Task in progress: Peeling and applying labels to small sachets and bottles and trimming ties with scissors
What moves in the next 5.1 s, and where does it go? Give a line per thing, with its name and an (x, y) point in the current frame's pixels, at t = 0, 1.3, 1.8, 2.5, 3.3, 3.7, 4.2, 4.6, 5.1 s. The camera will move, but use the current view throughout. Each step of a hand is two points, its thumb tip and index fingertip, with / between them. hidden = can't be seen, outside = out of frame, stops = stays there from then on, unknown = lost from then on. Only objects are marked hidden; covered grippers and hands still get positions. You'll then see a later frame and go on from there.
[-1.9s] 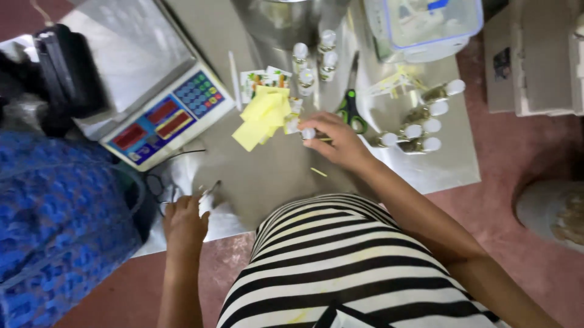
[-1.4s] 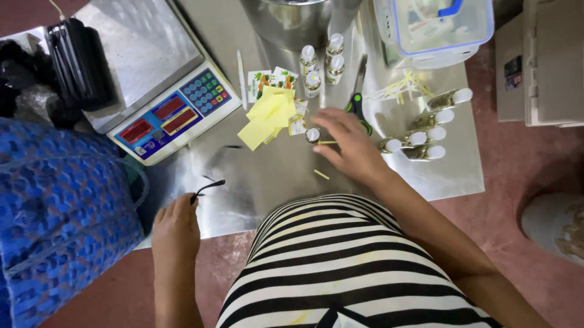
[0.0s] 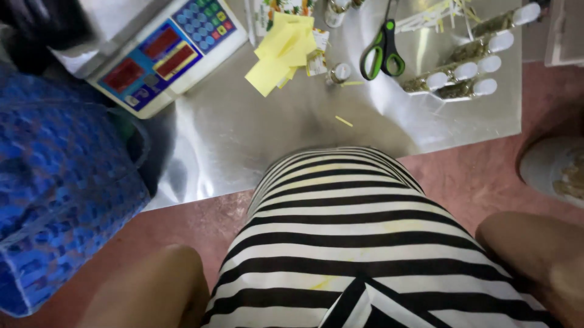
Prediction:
small white-capped capsule bottle: (339, 74) (339, 74) (336, 79) (221, 95) stops
small white-capped capsule bottle: (418, 88) (418, 88) (418, 88) (424, 97) (350, 127) (330, 133) (301, 115) (300, 111) (292, 112)

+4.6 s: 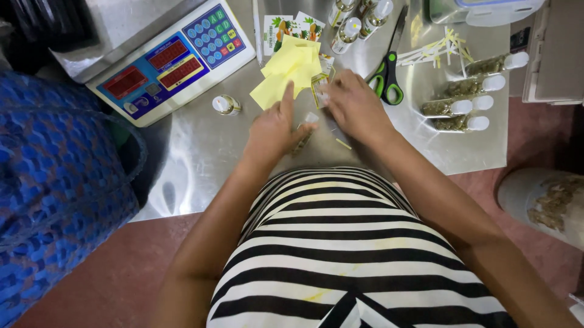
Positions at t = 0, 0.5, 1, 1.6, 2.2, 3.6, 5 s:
Super Herbi printed label: hidden hidden hidden (320, 152) (302, 157) (290, 148) (279, 171)
left hand: (318, 126)/(291, 85) (273, 126)/(272, 107) (263, 147)/(268, 134) (307, 149)/(307, 142) (290, 155)/(292, 153) (283, 147)/(282, 146) (280, 153)/(280, 149)
right hand: (324, 101)/(321, 91) (279, 33)/(279, 9) unknown

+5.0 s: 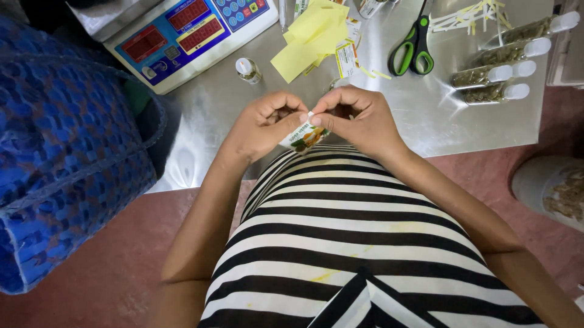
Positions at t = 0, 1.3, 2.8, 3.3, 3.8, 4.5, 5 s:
Super Herbi printed label: (306, 135) (314, 127) (320, 124) (320, 123) (321, 121) (321, 118) (323, 115)
left hand: (307, 116)/(307, 111) (300, 106)/(300, 112) (307, 98)/(303, 108) (310, 98)/(303, 108) (310, 97)/(306, 105) (312, 97)/(307, 99) (313, 91)/(307, 96)
right hand: (311, 121)/(316, 111) (307, 105)/(311, 101) (313, 100)/(317, 98) (313, 101)/(318, 96) (314, 99)/(320, 93) (315, 98)/(319, 87) (318, 94)/(322, 83)

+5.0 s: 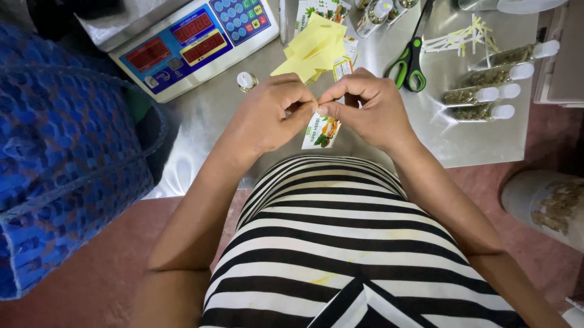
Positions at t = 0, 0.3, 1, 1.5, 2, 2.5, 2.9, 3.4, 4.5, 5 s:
Super Herbi printed label: (321, 130) (321, 126) (316, 120) stops
left hand: (312, 108)/(306, 112) (311, 100)/(305, 109) (311, 94)/(303, 99) (316, 97)/(308, 101) (314, 95)/(304, 103) (314, 94)/(303, 103) (315, 95)/(301, 103) (312, 94)/(299, 104) stops
right hand: (316, 110)/(320, 100) (318, 103)/(323, 98) (316, 97)/(322, 93) stops

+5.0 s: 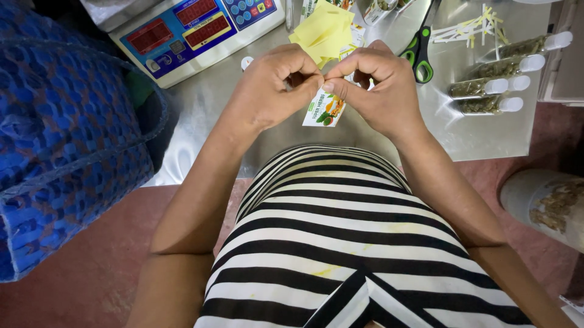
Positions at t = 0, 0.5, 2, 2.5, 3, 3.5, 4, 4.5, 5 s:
yellow label backing paper: hidden hidden hidden hidden hidden hidden (305, 107) (262, 141) (262, 141)
left hand: (318, 81)/(309, 87) (320, 75)/(314, 82) (325, 81)/(324, 86) (325, 77)/(325, 85) (325, 79)/(325, 87) (322, 87)/(318, 92) (298, 103)/(295, 101) (244, 119)/(238, 108) (302, 103)/(293, 104)
right hand: (323, 82)/(330, 82) (321, 76)/(327, 75) (330, 81)/(335, 83) (328, 78)/(334, 82) (327, 83)/(331, 87) (325, 90)/(325, 90) (325, 107)/(332, 103) (360, 95)/(368, 102) (358, 93)/(361, 98)

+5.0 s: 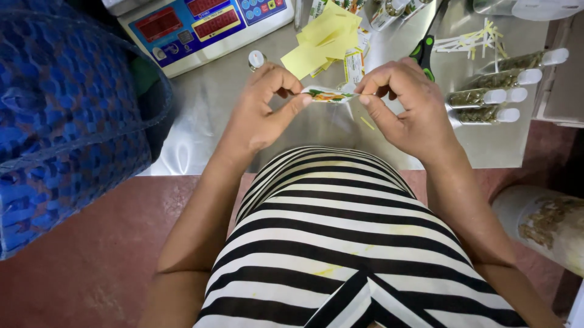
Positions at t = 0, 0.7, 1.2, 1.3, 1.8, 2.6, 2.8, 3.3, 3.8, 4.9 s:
small white-capped capsule bottle: (347, 89) (347, 88) (363, 94) (362, 92) (363, 90) (362, 80) (364, 76) stops
Super Herbi printed label: (328, 95) (300, 88) (320, 97) (319, 96) (317, 91) (332, 86) (333, 85) (334, 83) stops
left hand: (307, 98)/(299, 98) (279, 93)/(277, 98) (297, 99)/(291, 104) (296, 97)/(291, 102) (296, 94)/(291, 98) (307, 87)/(296, 97) (308, 86)/(297, 96) (310, 84)/(299, 93) (310, 85)/(300, 93) (313, 82)/(304, 90)
right hand: (364, 91)/(366, 96) (343, 102)/(338, 75) (365, 106)/(351, 65) (368, 107)/(355, 67) (363, 101)/(351, 60) (363, 93)/(347, 60) (364, 90)/(350, 57) (366, 89)/(352, 57) (365, 89)/(353, 54) (368, 86)/(350, 58)

